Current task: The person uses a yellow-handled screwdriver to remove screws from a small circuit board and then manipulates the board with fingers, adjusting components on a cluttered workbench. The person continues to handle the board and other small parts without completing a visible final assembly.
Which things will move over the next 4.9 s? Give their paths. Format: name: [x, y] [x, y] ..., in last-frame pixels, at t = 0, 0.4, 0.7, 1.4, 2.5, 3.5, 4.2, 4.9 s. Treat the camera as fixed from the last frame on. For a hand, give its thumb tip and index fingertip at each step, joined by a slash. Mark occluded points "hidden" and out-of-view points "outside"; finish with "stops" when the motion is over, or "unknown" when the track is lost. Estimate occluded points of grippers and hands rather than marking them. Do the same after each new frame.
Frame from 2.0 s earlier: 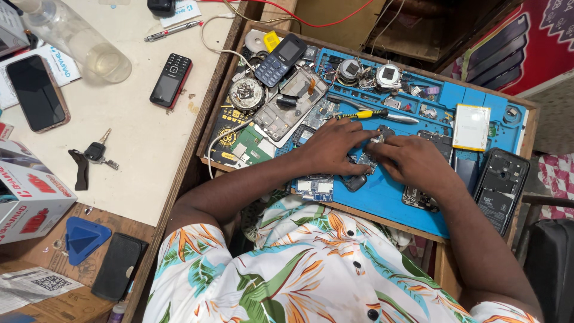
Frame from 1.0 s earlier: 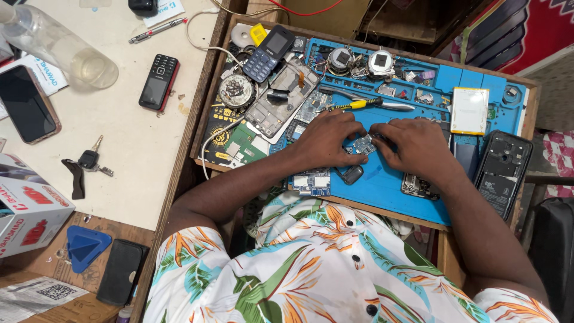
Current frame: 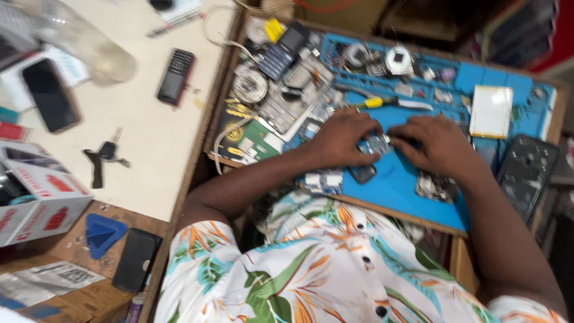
small narrow blue circuit board: [380, 144] [379, 144] [380, 145] [387, 144] [391, 138] [389, 145] stops
left hand: [375, 159]/[376, 134] [376, 160]/[376, 135] [375, 160]/[376, 136] [376, 161]/[371, 140] [369, 156]/[368, 136] [368, 159]/[370, 134] [370, 156]/[371, 136] [351, 114]/[356, 106]
right hand: [394, 144]/[390, 133] [395, 148]/[389, 137] [395, 147]/[389, 137] [391, 141]/[392, 133] [420, 114]/[425, 114] [407, 161]/[405, 130] [462, 103]/[466, 101] [407, 126]/[409, 99]

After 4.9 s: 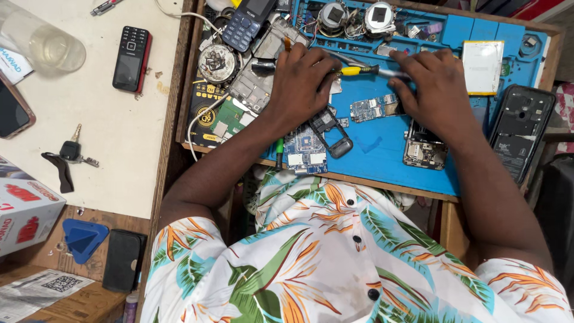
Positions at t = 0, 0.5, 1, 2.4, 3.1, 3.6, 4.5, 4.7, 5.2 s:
small narrow blue circuit board: [376, 108] [379, 107] [378, 107] [391, 103] [389, 104] stops
gray and white cleaning toothbrush: [370, 68] [402, 65] [447, 134] [424, 127] [414, 135] [423, 137] [416, 133] [415, 131] [424, 136]
left hand: [332, 79]/[336, 69] [361, 123]/[361, 92] [358, 127]/[358, 106] [368, 124]/[361, 100] [367, 125]/[360, 102] stops
right hand: [392, 85]/[393, 55] [450, 72]/[439, 59] [467, 160]/[459, 143] [461, 158]/[444, 131] [430, 153]/[432, 145] [435, 155]/[438, 144] [432, 156]/[431, 142] [433, 151]/[431, 137] [439, 157]/[435, 141]

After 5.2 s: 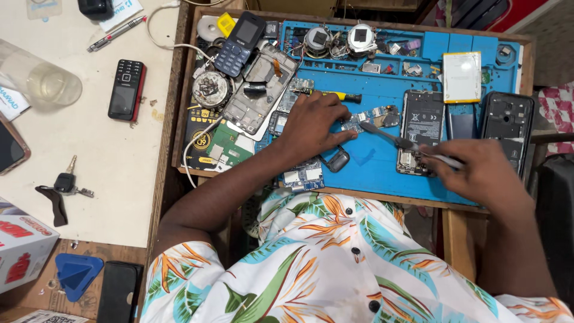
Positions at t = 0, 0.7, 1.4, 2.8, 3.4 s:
gray and white cleaning toothbrush: [409, 145] [400, 133] [388, 125] [390, 124] [400, 124]
right hand: [426, 165]/[421, 150] [437, 146]/[413, 133] [434, 137]/[410, 125] [431, 131]/[407, 125] [438, 132]/[415, 125]

